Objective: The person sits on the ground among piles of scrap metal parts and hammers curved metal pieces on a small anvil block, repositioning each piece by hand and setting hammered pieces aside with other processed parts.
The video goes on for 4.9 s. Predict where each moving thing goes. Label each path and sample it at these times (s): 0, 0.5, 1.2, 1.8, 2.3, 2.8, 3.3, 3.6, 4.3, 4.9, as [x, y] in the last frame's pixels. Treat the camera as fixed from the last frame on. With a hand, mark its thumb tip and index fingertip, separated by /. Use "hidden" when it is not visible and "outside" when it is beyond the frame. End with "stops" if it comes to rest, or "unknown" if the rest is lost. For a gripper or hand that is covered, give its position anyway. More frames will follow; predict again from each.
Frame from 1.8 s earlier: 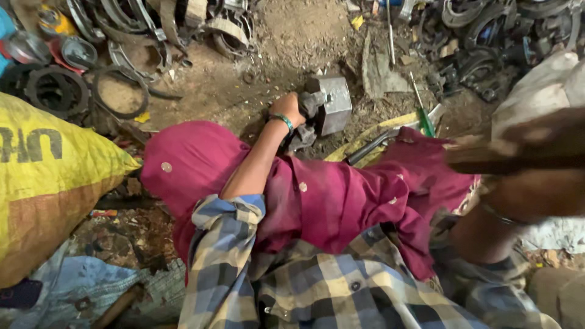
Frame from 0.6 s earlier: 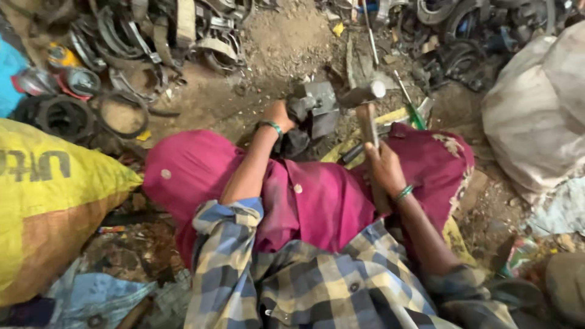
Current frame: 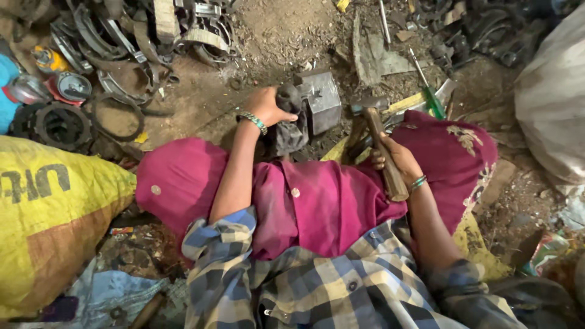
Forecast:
wooden-handled hammer: [380, 142] [381, 140] [380, 142] [364, 149] stops
dark gray rag: [289, 122] [287, 139] [285, 126] [255, 78] [266, 69] [266, 72] [264, 78] [266, 74] [262, 65] [261, 63]
hexagonal steel anvil block: [321, 101] [321, 101] [321, 101] [321, 101] [317, 84] [327, 85] [329, 86] [330, 83] [335, 82] [335, 82]
curved metal brake shoe: [309, 93] [302, 99] [298, 91] [261, 41] [267, 38] [275, 34] [272, 42] [276, 37] hidden hidden
left hand: [297, 119]/[277, 89] [294, 120]/[295, 111] [287, 113]/[275, 90] [258, 69]/[231, 51] [269, 55]/[239, 39] [270, 63]/[240, 45] [267, 69]/[238, 50] [269, 68]/[239, 48] [265, 55]/[232, 37] [263, 53]/[231, 34]
right hand: [383, 134]/[377, 143] [379, 145]/[370, 154] [373, 140]/[365, 145] [331, 135]/[356, 88] [326, 112]/[324, 64] [333, 105]/[328, 53] [330, 96]/[338, 64] [327, 86]/[342, 55] [307, 140]/[294, 130] [295, 130]/[291, 100]

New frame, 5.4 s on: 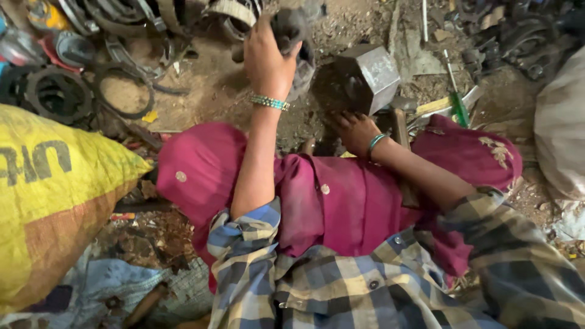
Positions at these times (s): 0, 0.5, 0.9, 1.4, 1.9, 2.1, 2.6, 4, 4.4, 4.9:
wooden-handled hammer: [401, 137] [401, 137] [391, 148] [391, 149] [583, 116] [404, 127] outside outside [423, 109] [518, 99]
dark gray rag: [294, 50] [333, 96] [343, 113] [340, 114] stops
curved metal brake shoe: [313, 11] [347, 67] [341, 83] [338, 84] [347, 85] [344, 79] [346, 83] [344, 84] [341, 80] [343, 85]
left hand: [298, 44]/[270, 16] [329, 90]/[309, 61] [328, 106]/[315, 82] [327, 105]/[311, 87] [335, 105]/[319, 89] [323, 88]/[319, 83] [331, 107]/[320, 83] [328, 106]/[317, 88] [325, 98]/[314, 82] [329, 105]/[317, 89]
right hand: [342, 138]/[335, 126] [399, 135]/[408, 113] [383, 138]/[374, 140] [373, 144]/[376, 141] [473, 140]/[517, 121] [381, 129]/[401, 116] [532, 136]/[578, 115] [549, 131]/[567, 119] [398, 114]/[417, 103] [439, 112]/[437, 111]

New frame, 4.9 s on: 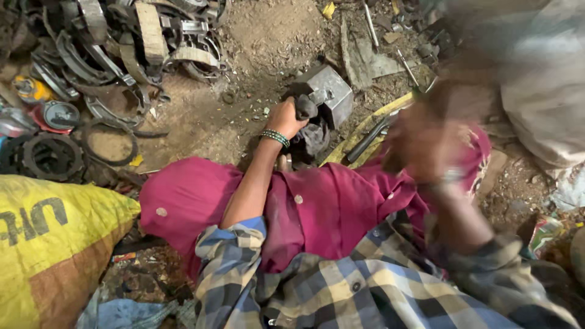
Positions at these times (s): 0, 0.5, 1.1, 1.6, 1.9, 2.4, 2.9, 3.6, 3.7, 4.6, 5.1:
wooden-handled hammer: [457, 87] [375, 126] [370, 141] [513, 101] [378, 123] [387, 119] [384, 141] [380, 137] [380, 135] [380, 133] [385, 125]
dark gray rag: [311, 128] [308, 124] [318, 107] [320, 106] [324, 110] [259, 128] [212, 128] stops
curved metal brake shoe: [316, 98] [312, 91] [312, 77] [318, 80] [287, 67] [229, 42] [229, 42] [260, 59] [272, 74] [285, 118] [299, 117]
left hand: [308, 118]/[294, 105] [303, 113]/[287, 91] [309, 103]/[295, 81] [306, 107]/[295, 78] [308, 113]/[300, 87] [254, 120]/[236, 106] [226, 70]/[232, 55] [240, 44]/[239, 34] [247, 50]/[271, 49] [277, 98]/[284, 106] [292, 96]/[285, 102]
right hand: [402, 108]/[401, 108] [361, 129]/[372, 127] [353, 135]/[358, 131] [432, 131]/[450, 113] [363, 131]/[379, 119] [378, 119]/[380, 120] [376, 130]/[371, 139] [368, 124]/[365, 134] [368, 122]/[365, 132] [365, 116]/[361, 128] [361, 130]/[370, 118]

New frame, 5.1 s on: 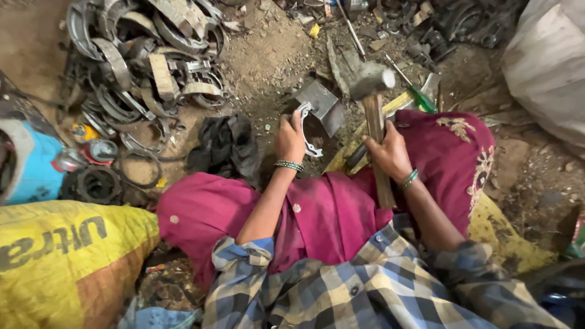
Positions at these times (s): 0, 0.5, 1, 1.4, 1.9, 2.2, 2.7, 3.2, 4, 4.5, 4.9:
wooden-handled hammer: [377, 126] [346, 131] [407, 85] [390, 107] [373, 123] [378, 147] [373, 153] stops
curved metal brake shoe: [305, 131] [307, 118] [320, 129] [319, 130] [319, 130] [319, 128] [317, 115] [241, 94] [321, 98] hidden hidden
left hand: [296, 112]/[292, 118] [308, 112]/[299, 115] [316, 115]/[308, 122] [311, 113]/[306, 120] [308, 112]/[308, 121] [307, 107]/[310, 116] [300, 91]/[308, 107] [218, 91]/[237, 81] [263, 94]/[268, 104] [251, 98]/[256, 103] [269, 105]/[265, 108]
right hand: [364, 135]/[373, 123] [347, 142]/[361, 114] [383, 121]/[410, 101] [385, 134]/[402, 118] [368, 133]/[377, 126] [371, 138]/[383, 123] [337, 105]/[339, 98] outside [342, 114]/[340, 112] unknown

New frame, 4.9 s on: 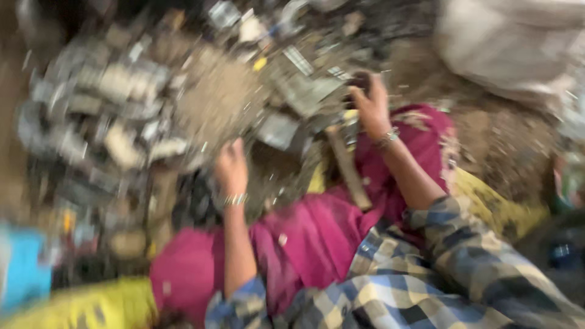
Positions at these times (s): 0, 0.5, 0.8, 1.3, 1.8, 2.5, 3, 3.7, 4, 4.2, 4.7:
dark gray rag: [197, 196] [197, 196] [197, 196] [197, 196] [197, 196] [197, 196] [212, 190] [266, 177] [276, 164] [282, 162] [292, 169]
curved metal brake shoe with lining: hidden hidden hidden [121, 154] [145, 147] [296, 157] [304, 119] [300, 141] [295, 150] [295, 154] [283, 157]
left hand: [238, 142]/[236, 145] [213, 158]/[200, 154] [123, 158]/[101, 166] [132, 151]/[109, 153] [155, 152]/[158, 145] [286, 159]/[294, 171] [223, 179]/[189, 161] [246, 173]/[224, 151] [262, 180]/[243, 147] [277, 185]/[255, 151] [298, 179]/[277, 152]
right hand: [353, 88]/[355, 76] [350, 103]/[348, 98] [348, 110]/[346, 105] [346, 113]/[347, 107] [337, 106]/[337, 102] [312, 158]/[300, 141] [324, 120]/[320, 112] [318, 141]/[313, 130] [311, 151]/[305, 142] [311, 153]/[306, 145] [310, 160]/[306, 155]

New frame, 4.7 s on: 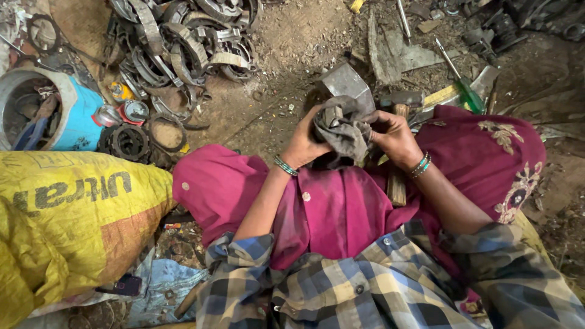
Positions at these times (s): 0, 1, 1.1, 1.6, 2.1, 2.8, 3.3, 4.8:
wooden-handled hammer: [399, 163] [399, 163] [399, 163] [398, 145] [401, 142] [398, 120] [368, 130] [546, 108]
dark gray rag: [342, 131] [339, 136] [340, 134] [312, 126] [325, 128] [335, 125] [340, 115] [348, 104]
curved metal brake shoe with lining: [336, 117] [346, 122] [348, 120] [322, 97] [330, 105] [345, 100] hidden hidden
left hand: [341, 144]/[333, 108] [338, 154]/[340, 109] [344, 151]/[339, 109] [321, 116]/[303, 102] [332, 122]/[316, 102] [346, 120]/[327, 98] [353, 115]/[335, 101] [364, 111]/[346, 101]
right hand: [362, 132]/[360, 125] [349, 146]/[355, 118] [348, 144]/[355, 119] [395, 124]/[407, 106] [401, 126]/[390, 131] [391, 131]/[404, 117] [368, 139]/[388, 126] [574, 71]/[570, 53]

